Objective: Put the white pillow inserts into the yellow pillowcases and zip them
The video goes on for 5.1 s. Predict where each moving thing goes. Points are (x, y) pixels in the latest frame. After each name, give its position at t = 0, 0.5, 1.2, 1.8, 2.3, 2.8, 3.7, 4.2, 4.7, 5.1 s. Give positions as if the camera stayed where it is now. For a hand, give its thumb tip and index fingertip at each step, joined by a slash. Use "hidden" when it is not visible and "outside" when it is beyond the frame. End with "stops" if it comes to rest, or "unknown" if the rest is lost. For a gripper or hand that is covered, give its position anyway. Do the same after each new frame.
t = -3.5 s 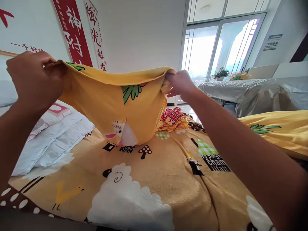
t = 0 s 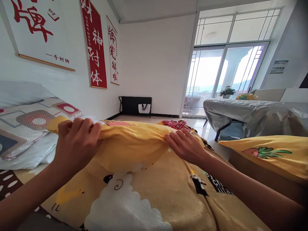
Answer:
pillow in yellow pillowcase: (132, 146) (139, 149) (138, 105) (142, 143) (143, 150) (143, 150) (143, 150) (141, 154) (139, 147) (141, 153)
left hand: (99, 134)/(99, 135) (110, 147)/(105, 145) (106, 112)/(108, 113) (131, 166)/(136, 160) (133, 181)/(136, 182) (121, 187)/(115, 196) (128, 163)/(129, 158) (118, 182)/(121, 175) (112, 163)/(115, 155) (114, 178)/(114, 179)
right hand: (170, 139)/(166, 137) (169, 139)/(167, 135) (165, 111)/(163, 110) (175, 148)/(174, 149) (178, 178)/(179, 184) (183, 172)/(184, 187) (181, 171)/(182, 167) (186, 168)/(186, 168) (176, 165)/(178, 167) (179, 172)/(180, 170)

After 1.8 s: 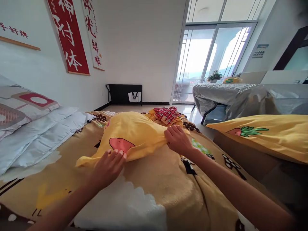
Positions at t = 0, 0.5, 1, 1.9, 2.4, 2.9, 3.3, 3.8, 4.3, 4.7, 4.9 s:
pillow in yellow pillowcase: (131, 133) (134, 140) (133, 141) (133, 141) (132, 145) (129, 139) (131, 144) (129, 145) (128, 142) (129, 143) (130, 143)
left hand: (120, 160)/(125, 153) (124, 174)/(128, 174) (111, 183)/(104, 193) (118, 156)/(119, 150) (108, 177)/(111, 169) (98, 159)/(101, 150) (103, 174)/(103, 175) (113, 169)/(122, 171) (93, 167)/(91, 157) (94, 173)/(95, 166) (100, 163)/(102, 156)
right hand: (167, 136)/(166, 137) (170, 164)/(171, 169) (175, 158)/(176, 171) (172, 157)/(174, 153) (177, 153)/(177, 153) (168, 152)/(170, 154) (171, 159)/(171, 156) (171, 167)/(175, 167) (169, 161)/(170, 156) (174, 160)/(176, 161) (169, 158)/(170, 160)

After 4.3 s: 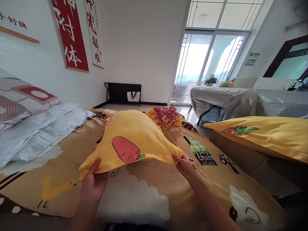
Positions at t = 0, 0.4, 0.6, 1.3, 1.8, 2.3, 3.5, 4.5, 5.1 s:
pillow in yellow pillowcase: (134, 137) (134, 138) (136, 138) (131, 116) (127, 100) (122, 106) (110, 124) (152, 152) (146, 154)
left hand: (101, 159)/(99, 150) (100, 165)/(101, 159) (107, 156)/(108, 149) unknown
right hand: (173, 155)/(173, 151) (177, 154)/(178, 155) (172, 152)/(173, 154) unknown

